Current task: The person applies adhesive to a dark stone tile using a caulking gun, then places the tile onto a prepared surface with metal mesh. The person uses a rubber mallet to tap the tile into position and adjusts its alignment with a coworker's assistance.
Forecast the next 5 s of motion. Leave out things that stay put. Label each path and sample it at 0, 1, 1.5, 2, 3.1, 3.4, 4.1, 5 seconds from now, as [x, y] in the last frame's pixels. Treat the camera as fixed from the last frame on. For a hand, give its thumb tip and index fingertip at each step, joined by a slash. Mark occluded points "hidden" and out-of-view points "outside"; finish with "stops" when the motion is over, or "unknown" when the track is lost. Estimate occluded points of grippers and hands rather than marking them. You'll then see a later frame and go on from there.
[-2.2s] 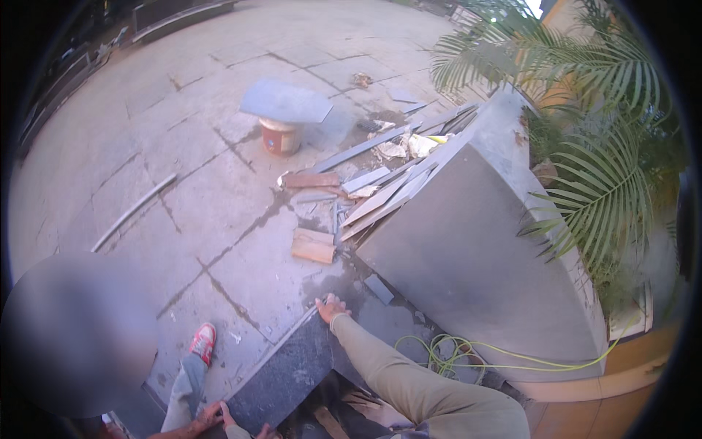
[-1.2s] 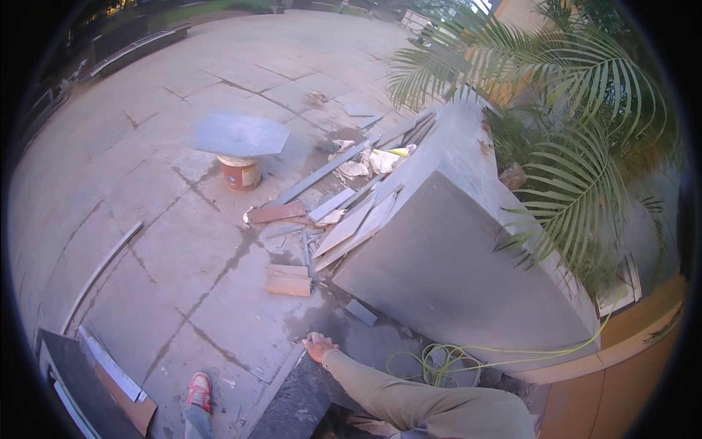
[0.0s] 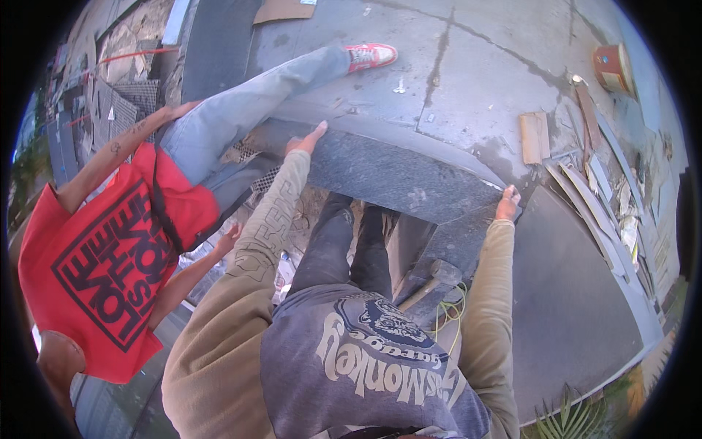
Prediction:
dark stone tile with mitred end: [389, 176] [397, 177] [416, 180] [445, 199] [419, 190] [412, 186] [426, 179] [399, 172]
left hand: [320, 130]/[297, 141] [308, 160]/[308, 167] [432, 167]/[430, 136] [497, 200]/[495, 159] [501, 193]/[500, 145] [505, 186]/[505, 143] [394, 196]/[441, 174] [396, 210]/[445, 178]
right hand: [510, 184]/[511, 186] [509, 185]/[512, 187] [509, 181]/[513, 185] [508, 179]/[508, 177] [420, 218]/[417, 211] [426, 207]/[424, 204] [431, 202]/[428, 199] [316, 259]/[314, 259]

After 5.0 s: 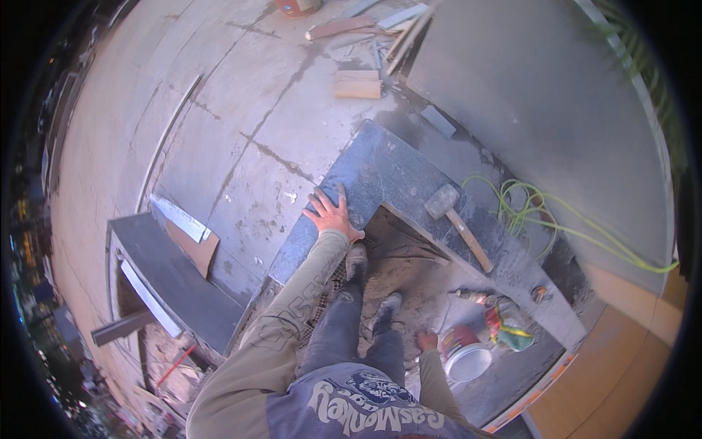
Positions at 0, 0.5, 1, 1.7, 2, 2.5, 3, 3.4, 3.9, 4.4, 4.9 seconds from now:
left hand: [362, 235]/[339, 183] [365, 226]/[343, 184] [335, 253]/[319, 243] [510, 340]/[510, 338] [519, 312]/[518, 307] [502, 329]/[501, 324] [505, 350]/[501, 346] [465, 318]/[467, 307] [452, 340]/[450, 330] [451, 335]/[446, 327] [382, 322]/[374, 316]
right hand: [417, 330]/[420, 332] [475, 89]/[495, 48] [410, 261]/[400, 252] [395, 255]/[397, 253] [342, 334]/[342, 332] [382, 386]/[382, 381] [374, 393]/[374, 389] [362, 400]/[363, 399] [444, 387]/[443, 383] [466, 367]/[463, 364] [432, 338]/[429, 336]

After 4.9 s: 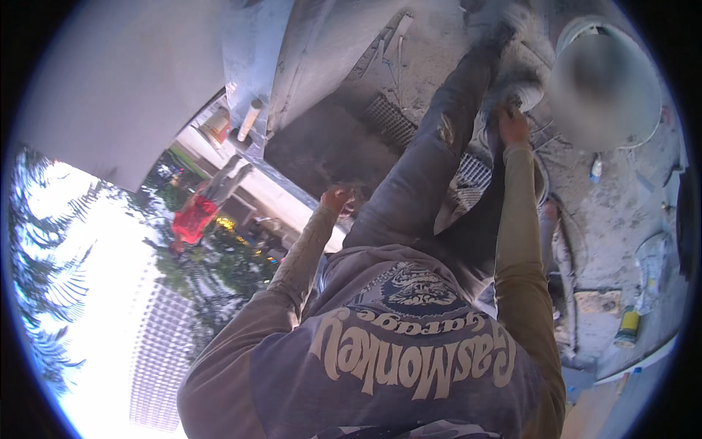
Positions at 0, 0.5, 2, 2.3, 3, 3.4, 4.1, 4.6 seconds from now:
dark stone tile with mitred end: [290, 187] [290, 187] [290, 187] [290, 187] [290, 187] [290, 187] [290, 187] [280, 173]
narrow grey stone wedge: hidden [413, 120] [293, 115] [293, 116] [294, 114] [328, 129] [289, 160] [291, 159]
left hand: [351, 192]/[352, 190] [369, 215]/[370, 210] [305, 164]/[309, 157] [313, 162]/[317, 156] [326, 158]/[331, 151] [302, 177]/[302, 172] [294, 173]/[274, 177] [297, 173]/[271, 175]
right hand: [500, 106]/[503, 103] [397, 128]/[406, 128] [287, 119]/[300, 113] [288, 122]/[300, 113] [293, 121]/[299, 111] [330, 137]/[334, 128] [290, 162]/[288, 157] [290, 159]/[291, 156]

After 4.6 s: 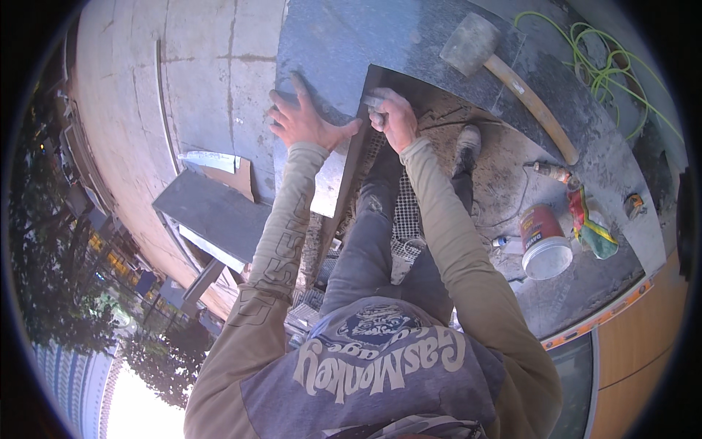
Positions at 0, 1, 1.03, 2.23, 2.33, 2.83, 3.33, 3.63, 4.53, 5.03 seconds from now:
dark stone tile with mitred end: [318, 93] [330, 101] [332, 100] [320, 95] [319, 94] [313, 98] [314, 96] [314, 97] [314, 96] [315, 77]
left hand: [351, 125]/[292, 75] [308, 12]/outside [310, 3]/outside [355, 122]/[296, 80] [351, 119]/[296, 79] [344, 117]/[296, 75] [348, 118]/[303, 75] [347, 117]/[303, 75] [352, 113]/[297, 74] outside
right hand: [379, 105]/[368, 94] [379, 96]/[371, 94] [379, 96]/[371, 94] [380, 100]/[365, 91] [378, 99]/[364, 89] [372, 91]/[355, 82] [370, 91]/[358, 78] [369, 88]/[357, 78] [371, 85]/[366, 75] [365, 57]/[362, 55]

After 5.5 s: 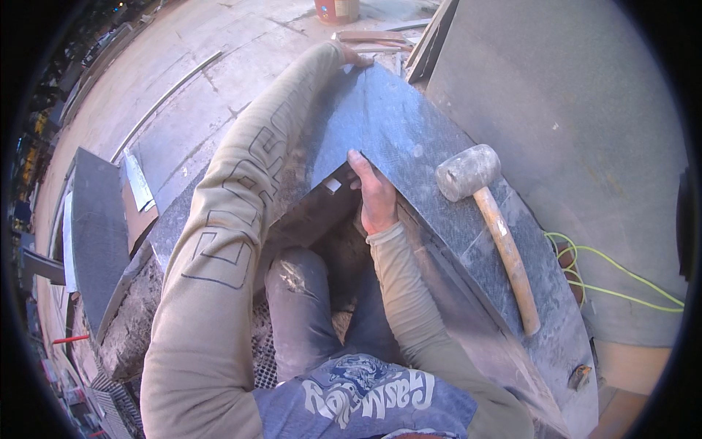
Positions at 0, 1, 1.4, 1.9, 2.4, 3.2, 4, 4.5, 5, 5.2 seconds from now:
dark stone tile with mitred end: [291, 167] [296, 169] [296, 168] [275, 170] [249, 176] [238, 195] [251, 179] [252, 181] [246, 188] [241, 199]
left hand: [375, 66]/[347, 54] [376, 62]/[356, 57] [379, 63]/[357, 61] [348, 68]/[325, 71] [345, 148]/[317, 103] [182, 278]/[194, 276] [174, 277]/[182, 277] [193, 298]/[181, 281] [183, 298]/[165, 254] [184, 301]/[170, 252]
right hand: [356, 155]/[353, 156] [355, 171]/[350, 166] [352, 165]/[346, 162] [357, 161]/[350, 159] [366, 152]/[356, 149] [355, 150]/[352, 146] [334, 174]/[334, 165] [341, 155]/[335, 154] [336, 165]/[340, 159] [318, 195]/[338, 176]

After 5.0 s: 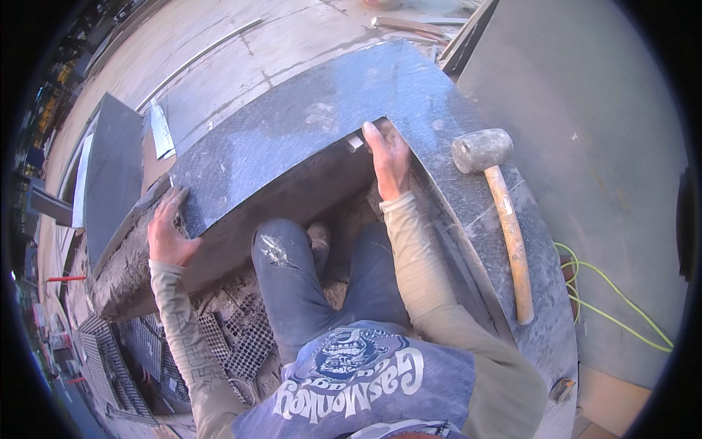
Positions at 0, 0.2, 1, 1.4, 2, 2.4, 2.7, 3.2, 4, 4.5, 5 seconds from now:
dark stone tile with mitred end: [280, 130] [274, 138] [275, 134] [271, 137] [257, 143] [247, 144] [247, 142] [244, 147] stops
narrow grey stone wedge: [354, 142] [355, 144] [261, 242] [231, 232] [216, 231] [217, 231] [220, 229] [251, 233] [198, 221] [170, 227] [157, 226]
left hand: [192, 235]/[183, 189] [192, 237]/[189, 188] [200, 227]/[176, 181] [201, 226]/[176, 182] [204, 228]/[180, 185] [204, 227]/[170, 189] [204, 228]/[170, 192] [205, 227]/[175, 192] [210, 229]/[196, 226] [191, 235]/[188, 230] [161, 232]/[157, 218]
right hand: [363, 128]/[368, 125] [342, 153]/[364, 139] [287, 245]/[297, 233] [239, 240]/[253, 231] [219, 233]/[229, 227] [221, 232]/[225, 219] [231, 226]/[235, 223] [279, 241]/[269, 227] [227, 237]/[219, 221] [216, 234]/[213, 214] [216, 227]/[212, 215]

